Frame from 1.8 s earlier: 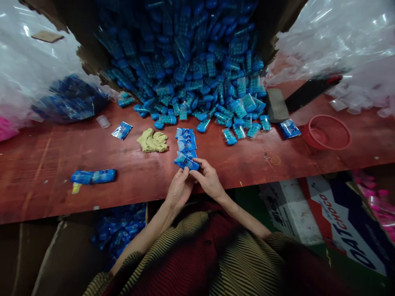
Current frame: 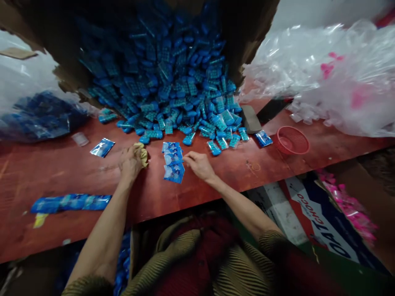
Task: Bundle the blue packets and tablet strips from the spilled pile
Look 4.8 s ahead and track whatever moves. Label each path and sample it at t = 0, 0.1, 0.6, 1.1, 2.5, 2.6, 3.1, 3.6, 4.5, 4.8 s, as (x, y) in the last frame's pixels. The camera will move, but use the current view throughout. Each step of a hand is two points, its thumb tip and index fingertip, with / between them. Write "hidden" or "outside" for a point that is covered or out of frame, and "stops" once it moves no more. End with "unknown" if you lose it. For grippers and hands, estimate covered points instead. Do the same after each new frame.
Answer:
blue-capped bottle of tablets: (214, 148) (214, 148) (214, 148) (214, 148) (214, 148) (214, 148) (213, 149) (198, 163) (189, 185) (190, 187)
blue-capped bottle of tablets: (223, 143) (223, 143) (223, 143) (223, 143) (223, 143) (223, 143) (216, 148) (209, 153) (208, 159) (208, 159)
blue printed label sleeve: (174, 174) (174, 174) (174, 178) (168, 181) (172, 185) (174, 185) (173, 185) (172, 182) (174, 185) (175, 186)
left hand: (140, 151)/(138, 148) (136, 152)/(132, 148) (169, 181)/(166, 171) (172, 185)/(166, 176) (174, 184)/(175, 186) (176, 185)/(178, 186) (168, 184)/(170, 190) (167, 186)/(174, 188) (169, 184)/(174, 190) (168, 183)/(175, 189)
right hand: (181, 159)/(178, 163) (186, 167)/(187, 172) (179, 181)/(173, 177) (177, 180)/(173, 179) (178, 177)/(181, 187) (179, 177)/(185, 186) (211, 151)/(214, 144) (200, 166)/(198, 159) (192, 182)/(187, 178) (192, 184)/(188, 180)

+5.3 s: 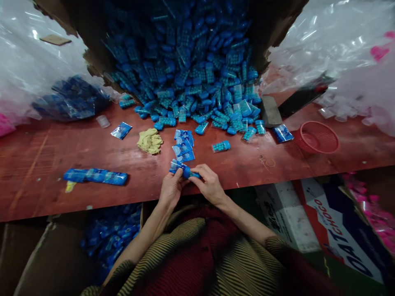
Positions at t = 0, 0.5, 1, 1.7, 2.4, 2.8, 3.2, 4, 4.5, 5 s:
blue-capped bottle of tablets: (187, 172) (186, 173) (189, 173) (187, 172) (185, 174) (122, 169) (118, 162) stops
blue printed label sleeve: (180, 169) (183, 170) (187, 171) (185, 171) (183, 173) (121, 169) (116, 163) stops
blue printed label sleeve: hidden hidden hidden hidden (185, 157) (185, 157) (185, 157) (185, 157) (186, 151) (186, 146)
left hand: (183, 167)/(182, 169) (187, 171)/(189, 167) (189, 173)/(193, 170) (189, 172)/(193, 167) (188, 177)/(192, 173) (118, 175)/(136, 166) (161, 142)/(146, 133) (180, 162)/(176, 151) (164, 145)/(158, 136) unknown
right hand: (192, 177)/(188, 173) (194, 179)/(190, 161) (194, 180)/(186, 165) (192, 180)/(187, 159) (192, 179)/(184, 166) (186, 175)/(182, 164) (194, 167)/(190, 158) (185, 169)/(183, 155) (176, 151)/(176, 138) (148, 151)/(145, 138)

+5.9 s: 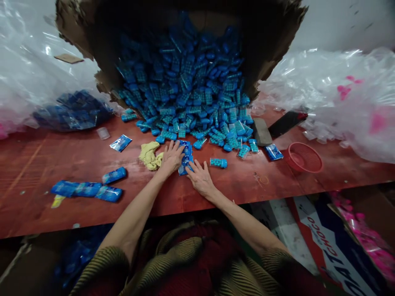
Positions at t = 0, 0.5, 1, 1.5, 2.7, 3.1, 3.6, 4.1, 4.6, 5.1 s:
blue-capped bottle of tablets: (218, 163) (218, 163) (218, 163) (218, 163) (218, 163) (218, 163) (209, 168) (199, 180) (199, 181) (197, 185)
blue printed label sleeve: (185, 169) (183, 173) (185, 172) (181, 178) (186, 181) (186, 183) (183, 182) (183, 181) (183, 182) (186, 184)
left hand: (183, 155)/(183, 147) (174, 163)/(174, 155) (182, 177)/(174, 171) (181, 174)/(179, 176) (186, 182)/(183, 185) (182, 179)/(182, 184) (179, 179)/(179, 184) (178, 178)/(180, 182) (179, 179)/(181, 182) (182, 179)/(180, 185)
right hand: (188, 174)/(184, 168) (187, 173)/(185, 171) (190, 170)/(189, 160) (184, 173)/(185, 179) (184, 181)/(183, 172) (191, 173)/(188, 165) (208, 173)/(204, 164) (200, 187)/(194, 178) (201, 187)/(193, 182) (198, 192)/(191, 185)

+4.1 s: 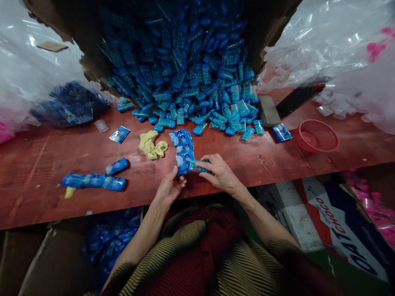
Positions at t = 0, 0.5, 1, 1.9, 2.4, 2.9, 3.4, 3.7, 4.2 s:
blue-capped bottle of tablets: (198, 166) (198, 168) (197, 171) (184, 173) (186, 172) stops
left hand: (178, 166)/(180, 169) (179, 167)/(181, 169) (181, 166)/(180, 172) (181, 164)/(186, 162) (188, 167)/(190, 164) (188, 171)/(193, 166) (191, 173)/(195, 167) (192, 171)/(195, 165) (193, 169)/(196, 166)
right hand: (200, 173)/(193, 164) (201, 174)/(192, 168) (199, 178)/(191, 171) (191, 181)/(189, 171) (190, 181)/(191, 158) (193, 182)/(197, 152) (196, 178)/(192, 157) stops

